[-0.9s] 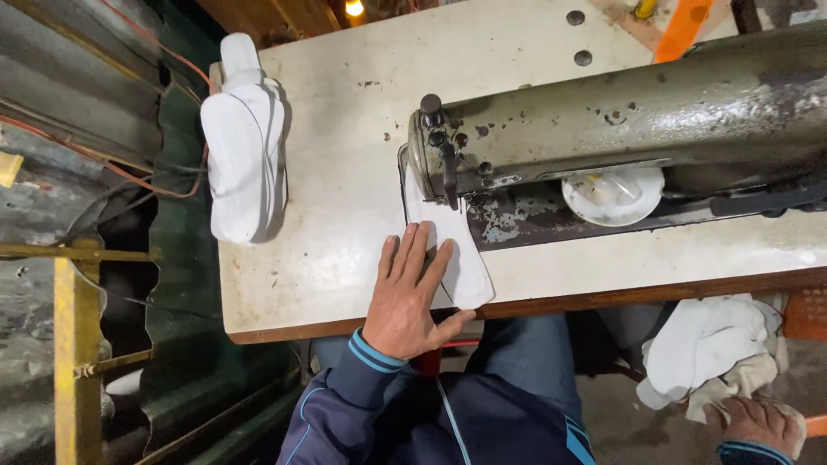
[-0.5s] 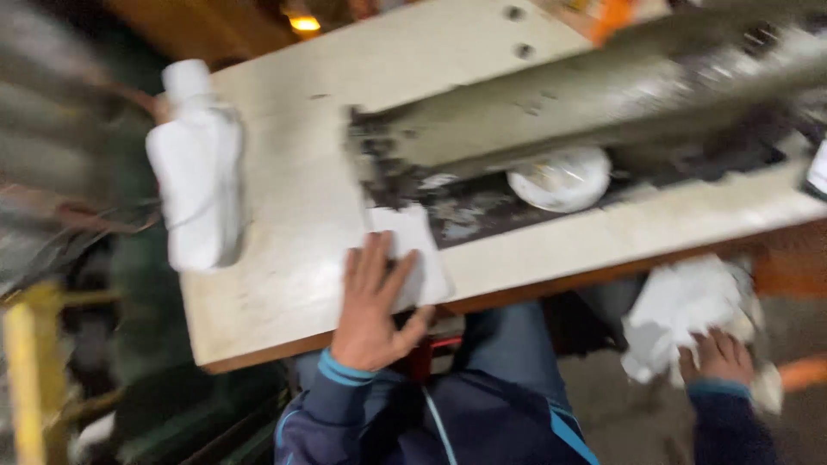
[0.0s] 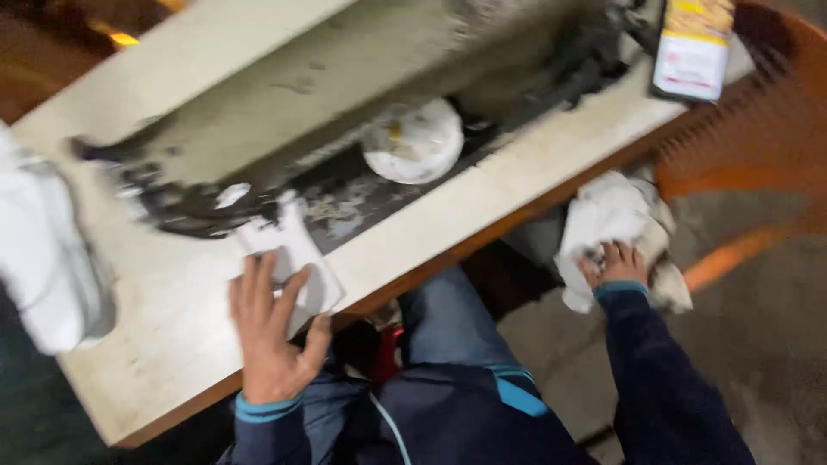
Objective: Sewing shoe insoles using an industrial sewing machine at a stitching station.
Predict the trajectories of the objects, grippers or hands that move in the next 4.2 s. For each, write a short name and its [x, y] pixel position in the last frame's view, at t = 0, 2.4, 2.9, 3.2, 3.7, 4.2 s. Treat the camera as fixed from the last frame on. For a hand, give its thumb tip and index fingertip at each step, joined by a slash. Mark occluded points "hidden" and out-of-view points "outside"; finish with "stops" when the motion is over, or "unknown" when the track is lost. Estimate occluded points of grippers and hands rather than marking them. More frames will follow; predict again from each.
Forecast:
white shoe insole: [289, 248] [256, 212] stops
white shoe insole: hidden hidden hidden hidden [520, 315] [418, 300]
left hand: [326, 318]/[309, 271] [146, 362]/[153, 325] [142, 364]/[146, 335] [129, 366]/[139, 335] [262, 321]/[230, 289] [305, 266]/[243, 229]

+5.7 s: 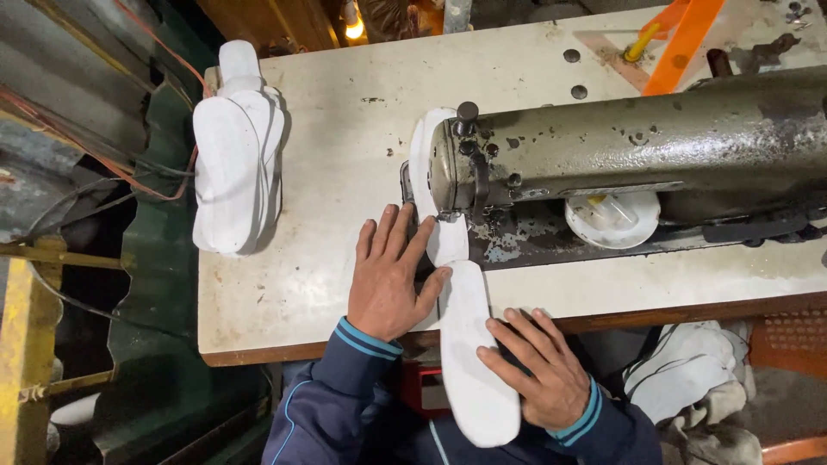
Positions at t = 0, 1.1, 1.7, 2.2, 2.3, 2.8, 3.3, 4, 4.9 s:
white shoe insole: [429, 191] [425, 165] [422, 153] [414, 141] [411, 139] [373, 134] [343, 197] [293, 207] [231, 181]
white shoe insole: [474, 353] [476, 336] [469, 318] [464, 308] [463, 307] [459, 297] [459, 286] [462, 270] [461, 251]
left hand: [447, 269]/[430, 218] [438, 236]/[428, 194] [427, 219]/[426, 184] [427, 207]/[421, 173] [422, 204]/[416, 170] [404, 189]/[371, 162] [365, 256]/[333, 235] [308, 261]/[285, 229] [478, 345]/[459, 288]
right hand: [503, 371]/[480, 347] [489, 320]/[472, 308] [482, 306]/[467, 295] [484, 293]/[464, 280] [481, 295]/[462, 278] [484, 315]/[458, 273] [479, 321]/[466, 275] [462, 359]/[461, 272] [481, 310]/[476, 261]

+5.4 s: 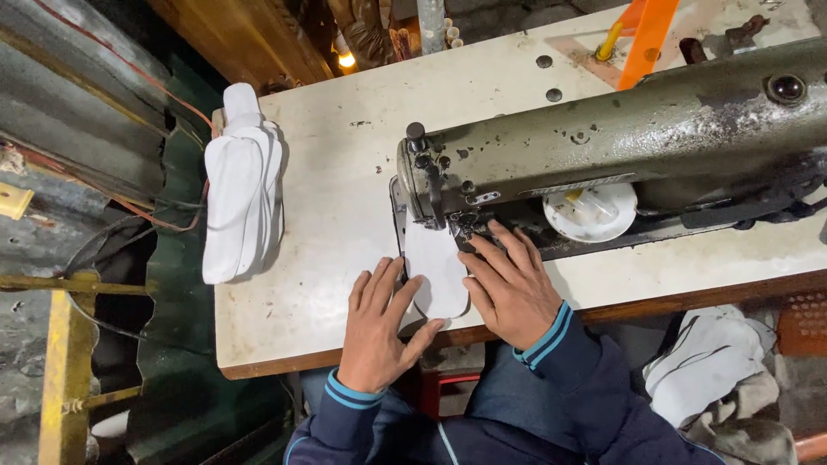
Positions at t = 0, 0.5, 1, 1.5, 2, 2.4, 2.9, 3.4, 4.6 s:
white shoe insole: [434, 248] [433, 240] [432, 242] [434, 236] [433, 232] [434, 227] [418, 191] [395, 183] [414, 260]
left hand: [441, 323]/[422, 279] [438, 314]/[423, 269] [442, 303]/[423, 264] [442, 293]/[422, 254] [441, 280]/[418, 243] [439, 275]/[416, 239] [432, 260]/[404, 220] [427, 254]/[403, 205] [434, 333]/[412, 297]
right hand: [466, 283]/[462, 254] [462, 279]/[463, 254] [607, 358]/[645, 327] outside outside outside [514, 333]/[526, 300] [433, 301]/[449, 247] [443, 291]/[448, 250]

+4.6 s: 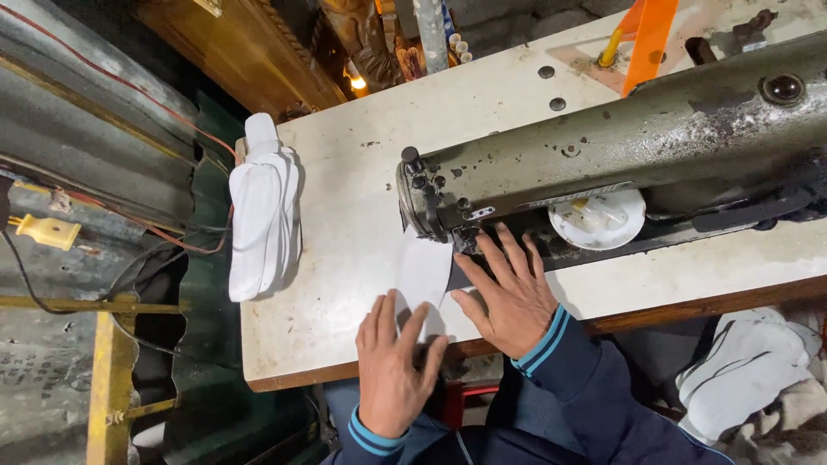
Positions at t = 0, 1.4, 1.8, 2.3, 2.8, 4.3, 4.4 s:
white shoe insole: [425, 269] [435, 280] [437, 275] [436, 264] [427, 256] [404, 215] [405, 213]
left hand: [447, 339]/[425, 305] [446, 361]/[434, 320] [447, 352]/[436, 316] [444, 340]/[431, 304] [425, 322]/[432, 299] [416, 290]/[410, 266] [418, 287]/[410, 265]

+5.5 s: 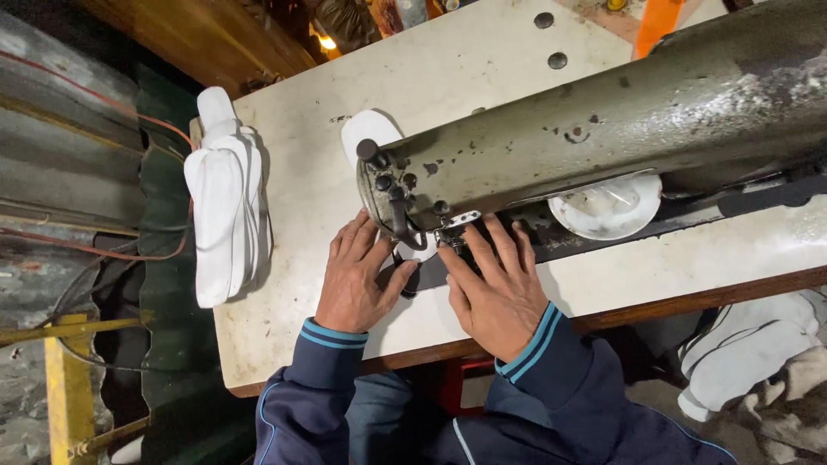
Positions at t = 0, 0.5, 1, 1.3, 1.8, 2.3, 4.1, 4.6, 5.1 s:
white shoe insole: [385, 187] [366, 188] [360, 237] [358, 251] [376, 260] [395, 296] [415, 300] [415, 297] [414, 293]
white shoe insole: hidden hidden hidden hidden hidden hidden hidden [683, 377] [527, 313]
left hand: [413, 263]/[400, 239] [417, 259]/[401, 225] [420, 275]/[400, 246] [416, 283]/[399, 251] [388, 304]/[372, 272] [406, 366]/[381, 325] [439, 390]/[416, 347] [437, 385]/[412, 343] [438, 384]/[415, 337]
right hand: [455, 279]/[443, 254] [454, 279]/[443, 252] [458, 281]/[444, 250] [458, 284]/[446, 252] [483, 334]/[481, 304] [592, 354]/[589, 344] unknown

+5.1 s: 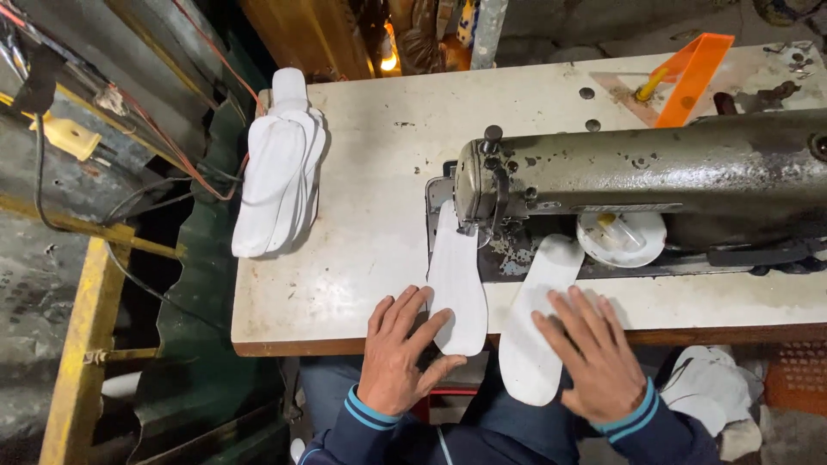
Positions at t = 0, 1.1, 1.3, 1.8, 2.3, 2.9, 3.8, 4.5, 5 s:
white shoe insole: [456, 275] [456, 269] [456, 267] [457, 263] [458, 258] [459, 255] [460, 247] [459, 239] [459, 236]
white shoe insole: [539, 319] [527, 331] [539, 337] [545, 349] [530, 364] [539, 383] [530, 400] [513, 402] [506, 394]
left hand: [463, 358]/[448, 314] [465, 349]/[449, 297] [465, 347]/[449, 295] [465, 343]/[449, 293] [466, 340]/[451, 287] [467, 334]/[451, 285] [464, 324]/[455, 277] [460, 314]/[453, 267] [458, 307]/[452, 261]
right hand: [562, 394]/[537, 316] [543, 311]/[522, 289] [536, 319]/[525, 295] [541, 331]/[523, 306] [534, 336]/[521, 317] [525, 369]/[516, 324] [515, 374]/[501, 348] [503, 374]/[487, 349] [491, 364]/[480, 342]

